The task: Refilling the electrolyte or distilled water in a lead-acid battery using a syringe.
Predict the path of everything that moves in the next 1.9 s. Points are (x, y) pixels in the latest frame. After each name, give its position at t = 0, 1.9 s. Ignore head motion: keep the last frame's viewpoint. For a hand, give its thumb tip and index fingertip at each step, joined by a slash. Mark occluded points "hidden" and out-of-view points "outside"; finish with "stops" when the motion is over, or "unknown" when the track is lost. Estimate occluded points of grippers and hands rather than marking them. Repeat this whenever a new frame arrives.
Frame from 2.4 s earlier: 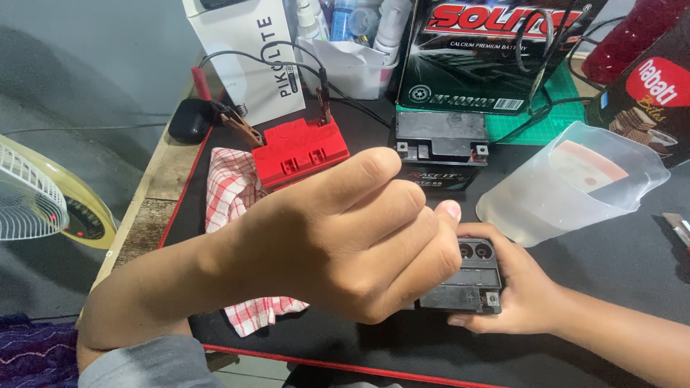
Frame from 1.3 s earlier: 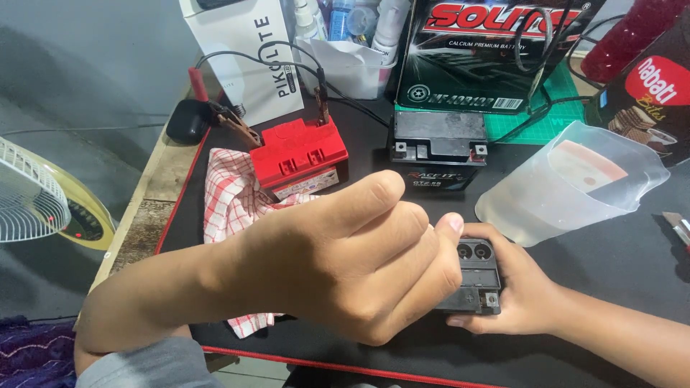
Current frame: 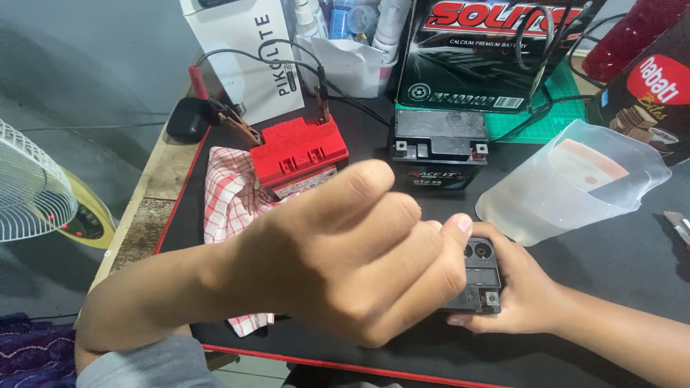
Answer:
left hand: (461, 238)/(439, 232) (658, 84)/(670, 111)
right hand: (453, 320)/(456, 235) (626, 154)/(626, 142)

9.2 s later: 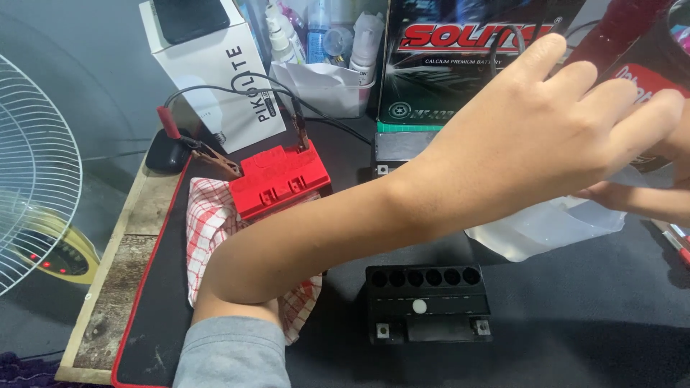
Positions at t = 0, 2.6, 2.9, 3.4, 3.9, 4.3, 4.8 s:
thin clear plastic syringe: hidden (434, 102) (360, 177) (390, 184) (392, 196) (389, 197) (396, 211)
left hand: (595, 96)/(629, 114) (395, 37)/(277, 11) (379, 146)/(312, 54) (395, 166)/(362, 85) (400, 174)/(373, 98) (401, 179)/(368, 99) (404, 186)/(384, 118)
right hand: (577, 193)/(579, 149) (585, 293)/(574, 217) (503, 382)/(463, 274) (446, 353)/(442, 249) (444, 355)/(435, 263) stops

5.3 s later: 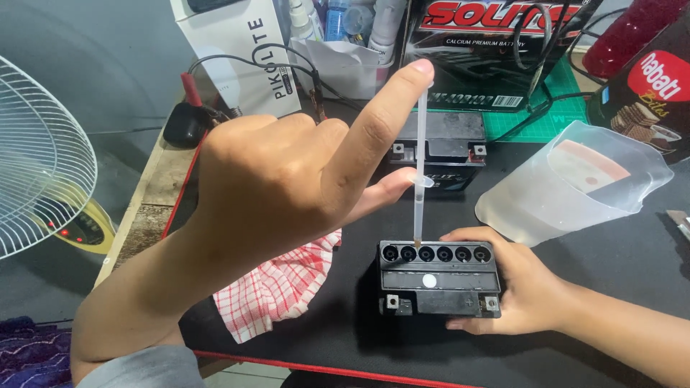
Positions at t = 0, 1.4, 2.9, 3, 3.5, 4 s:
thin clear plastic syringe: (420, 175) (407, 179) (400, 198) (397, 197) (393, 194) (391, 198)
left hand: (428, 152)/(412, 73) (404, 141)/(407, 80) (377, 151)/(411, 107) (376, 153)/(405, 106) (346, 145)/(391, 108) (350, 147)/(386, 117)

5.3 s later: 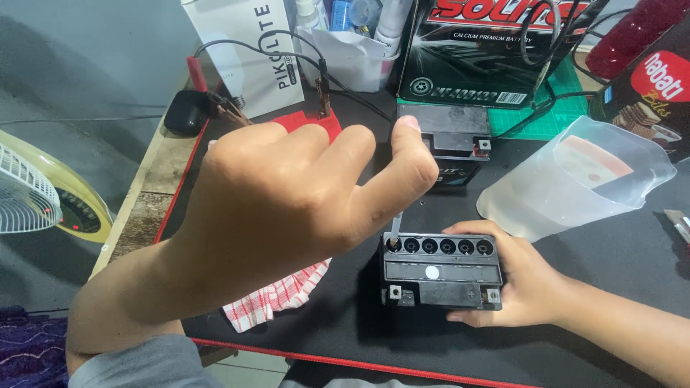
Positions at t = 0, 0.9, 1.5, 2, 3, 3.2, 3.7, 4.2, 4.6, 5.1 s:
thin clear plastic syringe: (397, 222) (392, 239) hidden hidden hidden hidden hidden hidden hidden hidden
left hand: (351, 133)/(390, 141) (367, 143)/(390, 152) (367, 148)/(391, 164) (369, 164)/(391, 170) (360, 173)/(392, 184) (362, 174)/(393, 188) (373, 172)/(393, 192) (384, 174)/(392, 196) (384, 177)/(394, 195) (385, 175)/(390, 203)

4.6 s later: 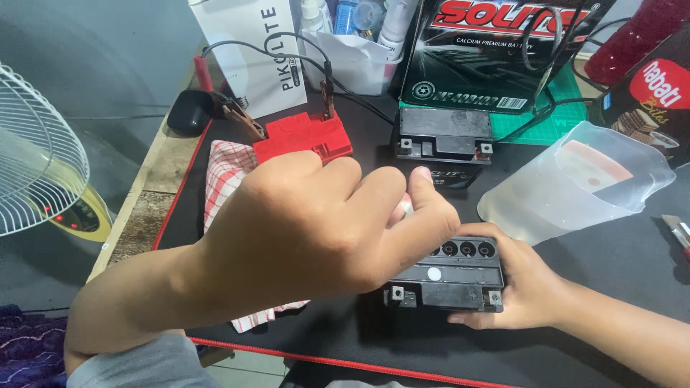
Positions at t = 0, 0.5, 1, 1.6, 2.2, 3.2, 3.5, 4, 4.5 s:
left hand: (393, 176)/(402, 195) (394, 175)/(398, 203) (402, 176)/(394, 208) (409, 175)/(384, 218) (416, 185)/(402, 217) (416, 195)/(387, 241) (418, 199)/(386, 242) (416, 199)/(387, 247) (418, 197)/(393, 239)

